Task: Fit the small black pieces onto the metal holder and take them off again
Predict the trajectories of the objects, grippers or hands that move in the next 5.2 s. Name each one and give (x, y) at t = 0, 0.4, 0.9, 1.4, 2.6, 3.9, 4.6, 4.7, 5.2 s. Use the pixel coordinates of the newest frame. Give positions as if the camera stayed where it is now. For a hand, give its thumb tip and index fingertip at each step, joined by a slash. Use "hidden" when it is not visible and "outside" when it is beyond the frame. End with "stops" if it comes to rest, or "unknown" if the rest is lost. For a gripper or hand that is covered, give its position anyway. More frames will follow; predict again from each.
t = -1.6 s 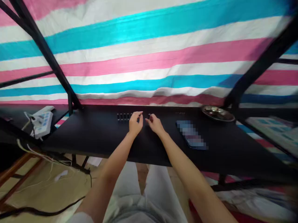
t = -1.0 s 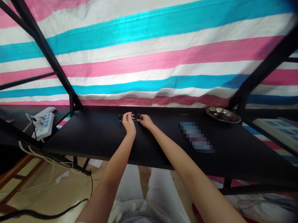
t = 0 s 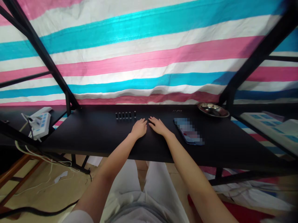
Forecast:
small black cylinder with metal tip: (135, 114) (135, 114) (135, 114) hidden (148, 116) (149, 118) (153, 107) stops
left hand: (146, 125)/(148, 121) (146, 125)/(148, 121) (146, 125)/(148, 120) (137, 117)/(138, 110) (145, 116)/(142, 115) (145, 120)/(145, 120) (145, 121)/(146, 123) stops
right hand: (149, 124)/(148, 119) (149, 124)/(147, 119) (149, 124)/(147, 119) (149, 124)/(147, 119) (154, 114)/(153, 116) (147, 121)/(149, 122) (151, 109)/(151, 109) stops

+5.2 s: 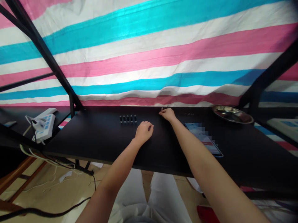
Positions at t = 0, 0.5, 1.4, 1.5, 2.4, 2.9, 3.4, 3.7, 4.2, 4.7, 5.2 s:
small black cylinder with metal tip: (136, 118) (136, 118) (139, 118) (145, 122) (154, 124) (150, 123) (156, 122) (153, 122) (153, 125) (162, 113) (161, 111)
left hand: (153, 126)/(153, 128) (150, 124)/(151, 125) (141, 119)/(141, 118) (145, 120)/(146, 119) (150, 121)/(149, 128) (145, 117)/(146, 125) (147, 119)/(147, 120) (151, 122)/(151, 123) (151, 124)/(152, 123) (149, 125)/(150, 127) (152, 126)/(152, 129)
right hand: (159, 113)/(159, 113) (159, 114)/(160, 113) (157, 122)/(154, 120) (156, 122)/(154, 120) (157, 119)/(156, 118) (155, 121)/(153, 121) (158, 123)/(156, 123) (154, 124)/(152, 123) (152, 127)/(151, 126) (159, 115)/(159, 115) (158, 114)/(159, 114)

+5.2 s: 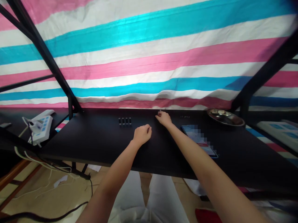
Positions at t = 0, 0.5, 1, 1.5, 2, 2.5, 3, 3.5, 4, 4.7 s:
small black cylinder with metal tip: (130, 121) (130, 121) (130, 121) (130, 121) (130, 121) (148, 123) (152, 124) (153, 125) (151, 124) (147, 123)
left hand: (150, 128)/(150, 131) (151, 128)/(150, 131) (150, 128)/(150, 131) (136, 122)/(131, 115) (135, 122)/(130, 116) (146, 122)/(146, 122) (151, 126)/(151, 122) (151, 125)/(149, 128) (148, 119)/(145, 129) (144, 120)/(144, 124)
right hand: (156, 116)/(157, 116) (159, 118)/(159, 117) (158, 118)/(159, 117) (160, 120)/(158, 119) (153, 125)/(150, 124) (153, 122)/(151, 122) (155, 121)/(154, 120) (155, 122)/(154, 120) (154, 121)/(154, 119) (151, 126)/(149, 124)

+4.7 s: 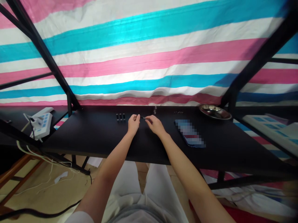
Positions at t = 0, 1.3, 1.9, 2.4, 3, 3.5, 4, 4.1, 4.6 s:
small black cylinder with metal tip: (142, 118) (155, 112) stops
small black cylinder with metal tip: (124, 116) (124, 116) (124, 116) (124, 116) (124, 116) (124, 117) (136, 115) (143, 116) (147, 118)
left hand: (140, 115)/(139, 119) (142, 121)/(144, 121) (143, 121)/(145, 121) (143, 122)/(145, 121) (139, 119)/(136, 112) (130, 117)/(122, 111) (137, 115)/(134, 117) (141, 116)/(138, 119) (145, 119)/(145, 118)
right hand: (146, 120)/(145, 119) (153, 115)/(153, 115) (152, 115)/(153, 115) (154, 115)/(155, 115) (154, 116)/(157, 114) (152, 118)/(150, 117) (148, 118)/(147, 118) (148, 117)/(147, 116) (150, 115)/(149, 115)

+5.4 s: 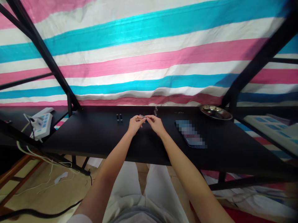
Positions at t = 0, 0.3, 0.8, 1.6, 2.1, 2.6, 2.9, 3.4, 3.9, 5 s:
small black cylinder with metal tip: (142, 117) (145, 118) (155, 115) stops
small black cylinder with metal tip: (121, 118) (121, 118) (121, 118) (121, 118) (121, 118) (121, 118) (121, 118) (133, 116) (143, 116) (143, 120)
left hand: (147, 119)/(143, 119) (145, 118)/(144, 119) (142, 119)/(144, 119) (144, 121)/(146, 121) (143, 121)/(145, 120) (129, 117)/(119, 111) (129, 117)/(118, 113) (132, 114)/(133, 115) (143, 116)/(143, 116) (140, 115)/(139, 122)
right hand: (147, 118)/(145, 117) (144, 122)/(143, 121) (151, 119)/(152, 120) (155, 119)/(155, 119) (155, 117)/(156, 118) (156, 119)/(159, 118) (156, 118)/(156, 120) (150, 118)/(149, 120) (147, 116)/(145, 115) (147, 117)/(146, 114)

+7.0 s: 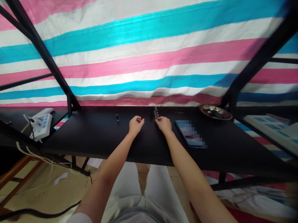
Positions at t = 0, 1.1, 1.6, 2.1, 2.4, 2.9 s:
small black cylinder with metal tip: (117, 118) (117, 118) (117, 118) (117, 118) (118, 117) (126, 116)
left hand: (143, 120)/(142, 120) (153, 120)/(152, 120) (153, 121)/(152, 119) (132, 115)/(119, 107) (124, 115)/(111, 114) (128, 113)/(127, 113)
right hand: (156, 120)/(156, 120) (156, 123)/(158, 124) (156, 123)/(158, 124) (148, 123)/(151, 127) stops

